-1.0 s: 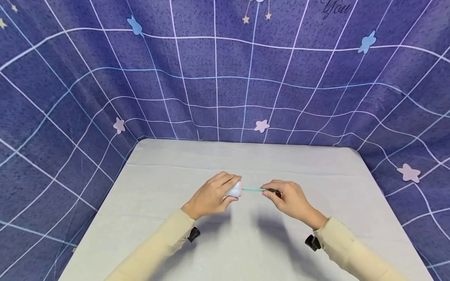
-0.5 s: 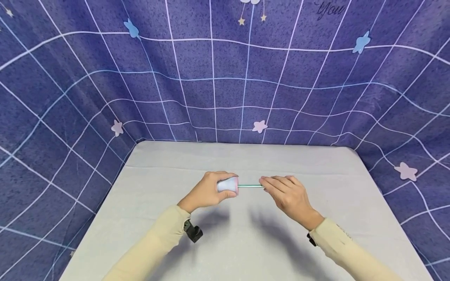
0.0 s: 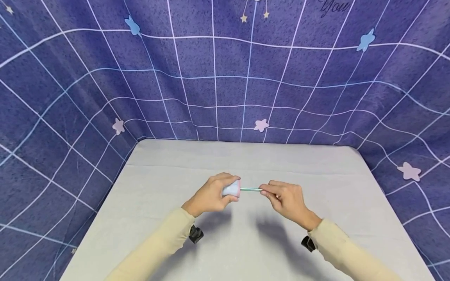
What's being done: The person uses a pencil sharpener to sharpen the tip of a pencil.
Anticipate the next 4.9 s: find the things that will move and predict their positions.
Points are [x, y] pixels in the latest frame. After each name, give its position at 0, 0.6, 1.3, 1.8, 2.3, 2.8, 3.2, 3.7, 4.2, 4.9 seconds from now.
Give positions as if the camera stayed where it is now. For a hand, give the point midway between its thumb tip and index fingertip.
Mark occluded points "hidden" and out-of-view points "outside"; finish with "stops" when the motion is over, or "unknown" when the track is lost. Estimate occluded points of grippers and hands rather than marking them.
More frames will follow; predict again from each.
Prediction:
right hand: [254, 190] [255, 191] [259, 181] [257, 195] [258, 190] [263, 185] [258, 194] [254, 198] [256, 189] [256, 191]

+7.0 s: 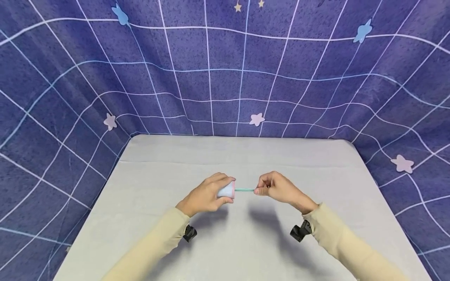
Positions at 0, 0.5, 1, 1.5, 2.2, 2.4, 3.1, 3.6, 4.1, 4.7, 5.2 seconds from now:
light blue and pink pencil sharpener: [226, 190] [229, 194] [223, 186] [223, 189] [231, 197] [231, 199] [222, 186] [220, 183] [224, 188] stops
green pencil: [252, 190] [252, 194] [251, 186] [252, 189] [257, 197] [256, 200] [249, 187] [250, 186] stops
right hand: [252, 194] [251, 199] [251, 188] [254, 187] [255, 199] [255, 204] [251, 187] [253, 185] [251, 194] [251, 189] [254, 186]

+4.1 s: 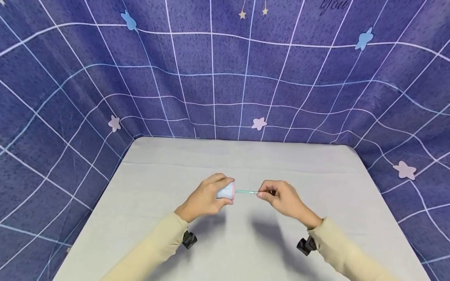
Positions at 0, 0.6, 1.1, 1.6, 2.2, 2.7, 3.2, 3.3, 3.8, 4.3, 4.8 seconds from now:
light blue and pink pencil sharpener: [226, 190] [225, 187] [227, 188] [232, 194] [227, 185] [231, 189] [234, 192] [232, 188] [229, 180] [227, 181] [232, 187]
green pencil: [253, 192] [252, 188] [255, 190] [257, 196] [254, 186] [257, 191] [259, 193] [258, 189] [257, 181] [255, 183] [258, 189]
left hand: [231, 192] [228, 188] [231, 193] [235, 194] [231, 188] [235, 192] [237, 191] [235, 188] [234, 183] [231, 182] [234, 187]
right hand: [253, 196] [254, 192] [257, 188] [257, 200] [256, 186] [257, 191] [258, 196] [258, 192] [259, 181] [256, 184] [259, 193]

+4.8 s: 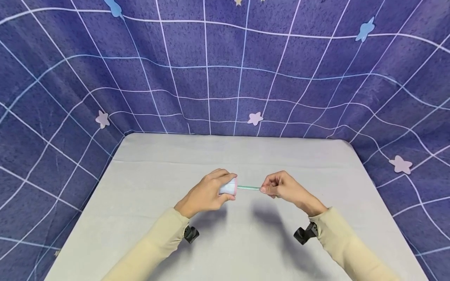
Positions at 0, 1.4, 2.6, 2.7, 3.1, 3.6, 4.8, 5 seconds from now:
light blue and pink pencil sharpener: [229, 187] [226, 193] [223, 180] [224, 180] [230, 195] [220, 184] [225, 181] [222, 179]
green pencil: [255, 188] [252, 192] [255, 183] [255, 183] [257, 196] [250, 183] stops
left hand: [231, 187] [229, 194] [228, 181] [229, 182] [233, 195] [225, 184] [228, 182] [225, 179]
right hand: [256, 192] [253, 197] [258, 181] [255, 183] [254, 201] [251, 185] [250, 187] [250, 181]

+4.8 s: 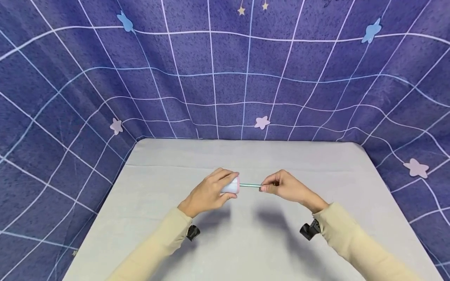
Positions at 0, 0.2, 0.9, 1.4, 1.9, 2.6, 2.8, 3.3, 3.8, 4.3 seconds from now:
light blue and pink pencil sharpener: [231, 184] [228, 183] [223, 180] [228, 187] [223, 178] [224, 180] [224, 184] [226, 186] [224, 183] [229, 190]
green pencil: [257, 186] [256, 183] [252, 182] [254, 188] [252, 178] [252, 183] [252, 186] [253, 184] [253, 185] [257, 190]
right hand: [256, 191] [256, 185] [253, 180] [253, 193] [254, 178] [253, 180] [252, 185] [252, 185] [259, 181] [258, 191]

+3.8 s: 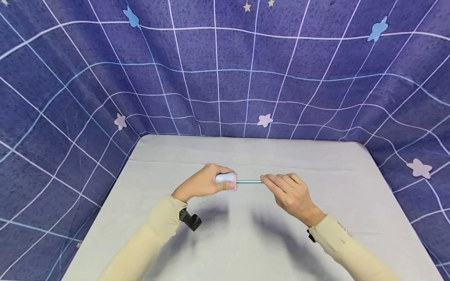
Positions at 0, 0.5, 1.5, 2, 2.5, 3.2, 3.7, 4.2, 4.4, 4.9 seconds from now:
light blue and pink pencil sharpener: [226, 180] [232, 186] [231, 184] [234, 193] [233, 196] [230, 185] [227, 187] [231, 193] [235, 197] [228, 189]
green pencil: [256, 182] [259, 187] [260, 186] [260, 194] [260, 196] [262, 188] [261, 188] [260, 193] [261, 199] [257, 191]
left hand: [232, 186] [236, 187] [236, 185] [238, 192] [236, 195] [234, 187] [232, 190] [236, 193] [238, 196] [233, 191]
right hand: [262, 178] [261, 188] [262, 184] [256, 197] [258, 200] [262, 187] [261, 188] [260, 196] [263, 204] [259, 191]

